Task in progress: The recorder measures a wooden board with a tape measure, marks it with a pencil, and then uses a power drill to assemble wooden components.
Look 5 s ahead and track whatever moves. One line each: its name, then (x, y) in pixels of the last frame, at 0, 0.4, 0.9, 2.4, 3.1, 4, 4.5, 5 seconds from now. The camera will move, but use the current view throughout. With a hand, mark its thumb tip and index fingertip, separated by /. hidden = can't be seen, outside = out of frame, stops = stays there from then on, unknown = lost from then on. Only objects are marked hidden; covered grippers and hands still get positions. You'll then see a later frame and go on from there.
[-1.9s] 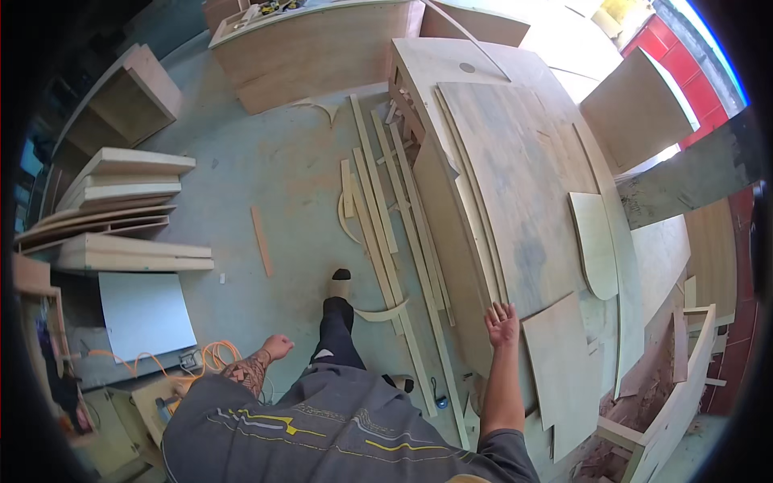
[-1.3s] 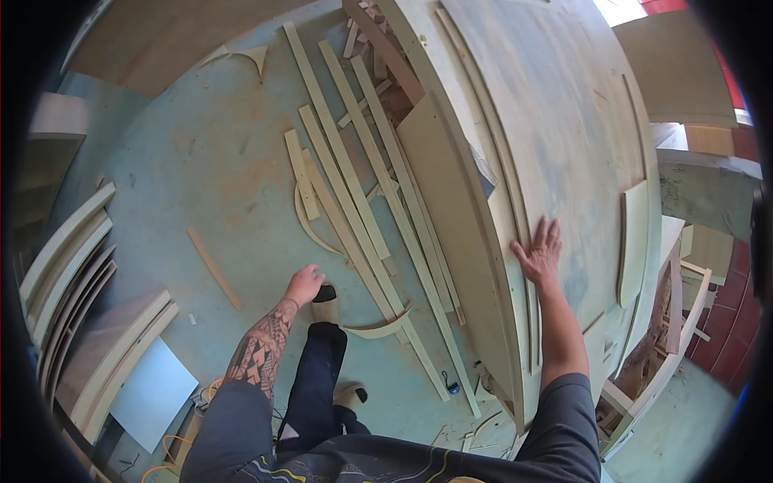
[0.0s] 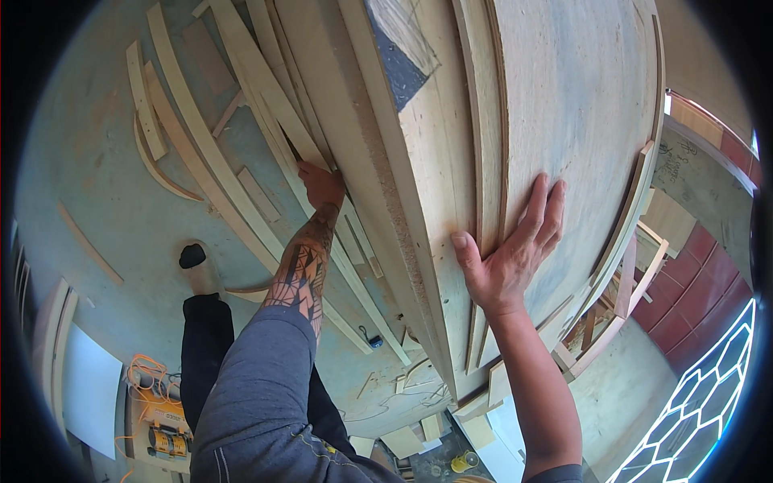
long plywood strip: (296, 133) (291, 131) (190, 162) hidden hidden hidden hidden hidden
long plywood strip: (312, 118) (305, 122) (245, 167) hidden hidden hidden hidden hidden
left hand: (340, 172)/(306, 165) (330, 160)/(303, 160) (304, 248)/(287, 243) unknown
right hand: (452, 232)/(545, 177) (451, 230)/(545, 176) (458, 206)/(538, 166) outside/(280, 462) unknown

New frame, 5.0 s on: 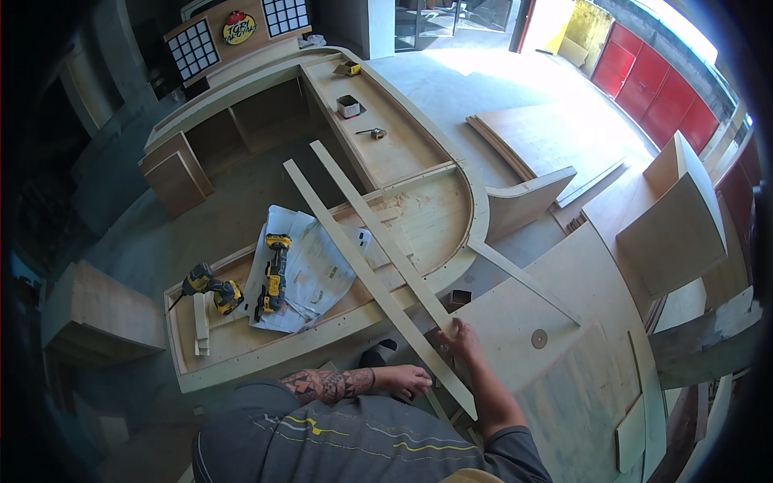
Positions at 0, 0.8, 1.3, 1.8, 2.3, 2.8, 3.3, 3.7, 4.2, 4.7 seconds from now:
yellow and black tape measure: (378, 133) (378, 133) (377, 139) (409, 193) (442, 321) (508, 409) (481, 412) (432, 345) (412, 321) (407, 317)
left hand: (431, 382)/(430, 385) (375, 160)/(365, 150) (377, 152)/(375, 142) (402, 195)/(404, 209) (433, 310)/(432, 315) (353, 251)/(359, 257) (362, 376)/(359, 384) (350, 409)/(353, 411) (341, 403)/(342, 403) (330, 387)/(339, 380)
right hand: (439, 333)/(454, 319) (427, 270)/(429, 272) (429, 280)/(428, 276) (426, 261)/(427, 264) (428, 316)/(435, 314) (500, 411)/(510, 393) (479, 408)/(477, 409) (429, 341)/(432, 346) (409, 316)/(415, 321) (404, 315)/(412, 318)

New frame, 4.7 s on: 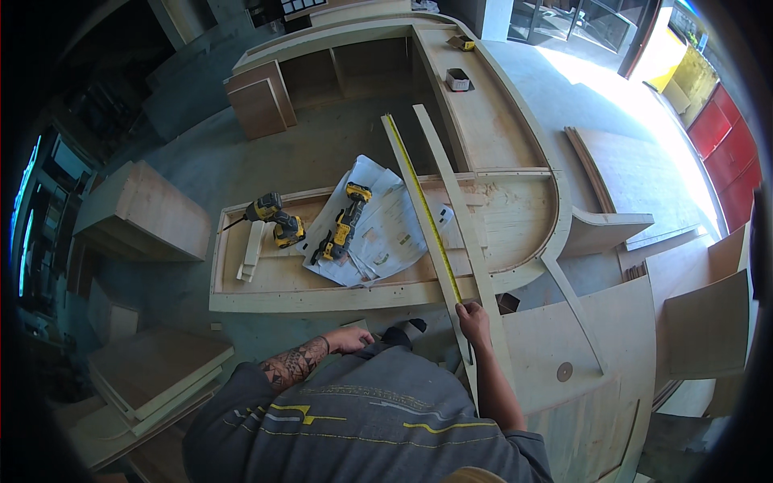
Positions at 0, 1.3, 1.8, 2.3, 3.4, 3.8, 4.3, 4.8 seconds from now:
yellow and black tape measure: (464, 308) (465, 318) (468, 323) (479, 355) (469, 392) stops
orange pencil: hidden (316, 355) (418, 228) (409, 202) (455, 239) (453, 282) (444, 287) (442, 287)
left hand: (360, 348)/(370, 344) (306, 348)/(313, 353) (423, 240)/(419, 248) (416, 215)/(414, 222) (447, 238)/(461, 235) (461, 282)/(459, 294) (450, 304)/(451, 303) (449, 304)/(450, 304)
right hand: (459, 304)/(464, 309) (453, 315)/(463, 317) (457, 321)/(465, 323) (470, 354)/(478, 349) (460, 392)/(466, 389) stops

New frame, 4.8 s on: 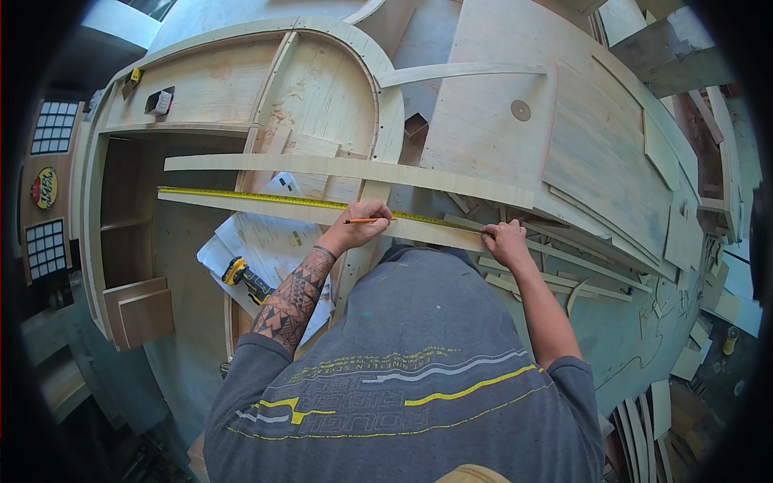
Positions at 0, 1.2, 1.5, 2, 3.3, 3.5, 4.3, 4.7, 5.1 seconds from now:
yellow and black tape measure: (489, 233) (490, 232) (496, 231) (508, 229) (521, 202) (521, 197) (506, 184) stops
orange pencil: (364, 221) (360, 217) (314, 221) (281, 205) (302, 166) (298, 170) (383, 170) (389, 173) (390, 170)
left hand: (385, 222)/(386, 219) (384, 222)/(386, 220) (324, 197)/(327, 192) (270, 194)/(274, 196) (296, 159)/(285, 156) (294, 161)/(282, 156) (409, 170)/(406, 167) stops
right hand: (485, 237)/(485, 232) (486, 236)/(486, 233) (489, 237)/(488, 226) (503, 236)/(502, 230) (514, 202)/(517, 200) (514, 195)/(517, 195) (502, 184)/(502, 182) stops

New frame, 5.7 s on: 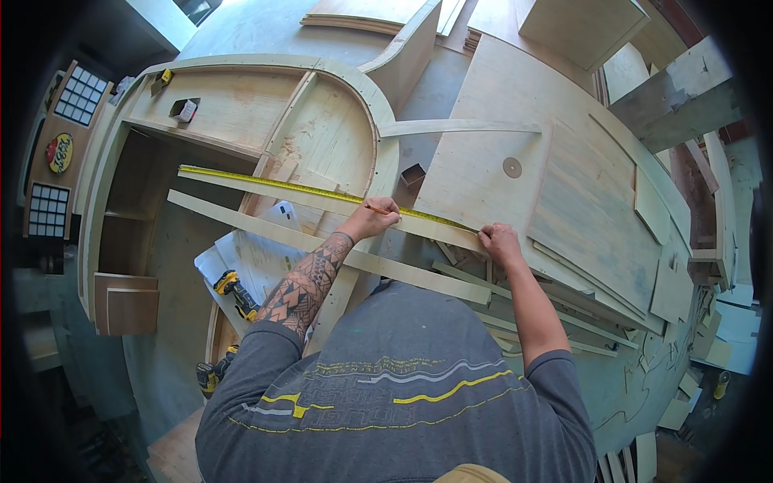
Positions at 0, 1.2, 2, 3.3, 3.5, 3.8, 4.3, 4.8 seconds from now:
yellow and black tape measure: (486, 234) (492, 240) (488, 242) (486, 243) (486, 242) (487, 243) (487, 272) (479, 276)
orange pencil: (379, 210) (354, 217) (360, 218) (379, 222) (379, 220) (372, 216) (295, 230) (296, 232)
left hand: (398, 218)/(395, 216) (357, 205)/(355, 202) (378, 213)/(377, 205) (394, 227)/(393, 224) (394, 225)/(393, 223) (390, 222)/(389, 220) (294, 212)/(285, 211) (292, 215)/(288, 212)
right hand: (480, 235)/(482, 234) (487, 241)/(489, 239) (484, 243)/(487, 230) (482, 245)/(484, 236) (481, 245)/(483, 235) (482, 245)/(484, 235) (480, 272)/(482, 271) (474, 277)/(477, 274)

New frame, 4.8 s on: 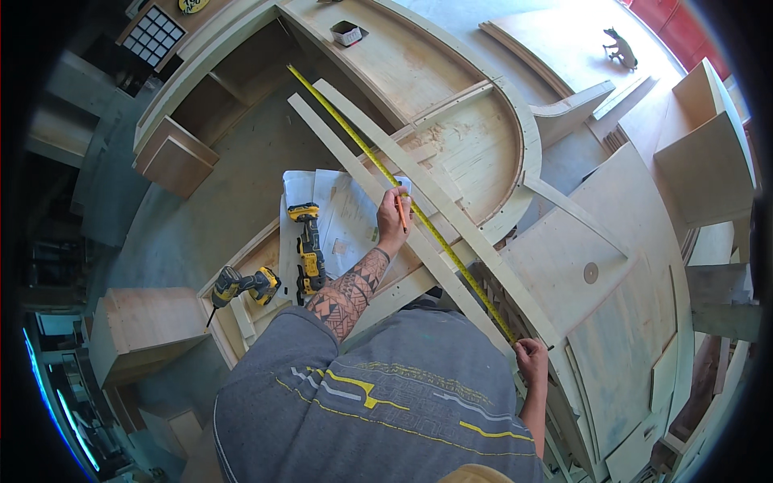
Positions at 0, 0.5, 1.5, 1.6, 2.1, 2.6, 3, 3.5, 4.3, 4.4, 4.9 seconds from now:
yellow and black tape measure: (521, 348) (515, 353) (509, 350) (508, 350) (506, 353) (506, 352) (507, 352) (508, 355) (502, 331) (494, 329) (455, 320)
orange pencil: (401, 213) (391, 225) (398, 243) (418, 267) (431, 276) (431, 276) (432, 274) (434, 270) (388, 357) (385, 368) hidden
left hand: (409, 196)/(406, 191) (398, 211)/(394, 206) (419, 237)/(423, 237) (444, 271)/(446, 269) (443, 288)/(444, 285) (442, 289)/(443, 286) (443, 288)/(442, 287) (445, 286)/(443, 284) (389, 361)/(388, 356) (385, 377)/(385, 374) (379, 379)/(384, 376)
right hand: (517, 346)/(519, 345) (511, 351)/(513, 350) (501, 350)/(510, 347) (500, 350)/(510, 347) (499, 353)/(508, 350) (499, 353)/(509, 350) (499, 352)/(509, 351) (500, 354)/(511, 350) (493, 318)/(487, 313) (483, 316)/(478, 311) (450, 296)/(438, 307)

